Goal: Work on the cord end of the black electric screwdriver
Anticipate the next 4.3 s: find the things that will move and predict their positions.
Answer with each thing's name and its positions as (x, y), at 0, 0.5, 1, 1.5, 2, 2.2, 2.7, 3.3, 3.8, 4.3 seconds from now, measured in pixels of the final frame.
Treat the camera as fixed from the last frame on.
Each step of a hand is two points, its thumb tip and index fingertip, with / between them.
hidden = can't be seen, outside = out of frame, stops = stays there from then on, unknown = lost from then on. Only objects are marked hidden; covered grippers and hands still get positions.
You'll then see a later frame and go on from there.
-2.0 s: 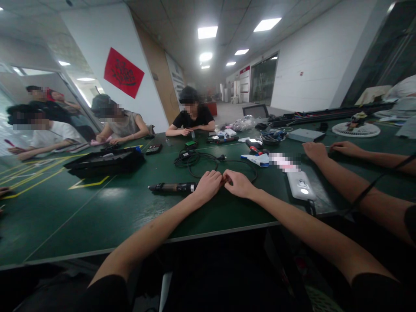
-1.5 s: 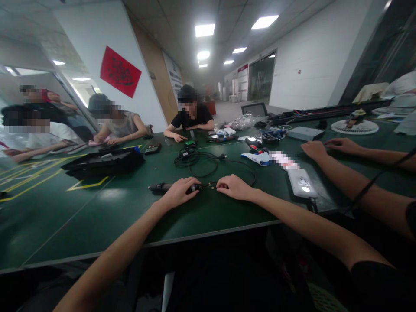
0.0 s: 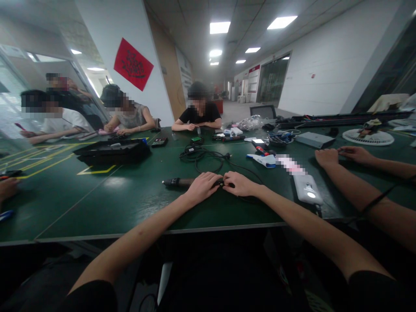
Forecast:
right hand: (224, 188)/(228, 189) (225, 188)/(226, 190) (224, 182)/(224, 183) (224, 177)/(226, 180) (227, 182)/(228, 184) (229, 181)/(228, 185) (229, 185)/(231, 185) (227, 185)/(227, 184) stops

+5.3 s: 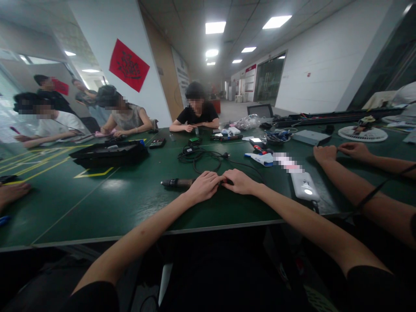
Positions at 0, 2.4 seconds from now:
black corded electric screwdriver: (189, 184) (191, 193)
left hand: (219, 185)/(226, 179) (141, 277)/(130, 282)
right hand: (224, 184)/(225, 183) (323, 154)/(323, 163)

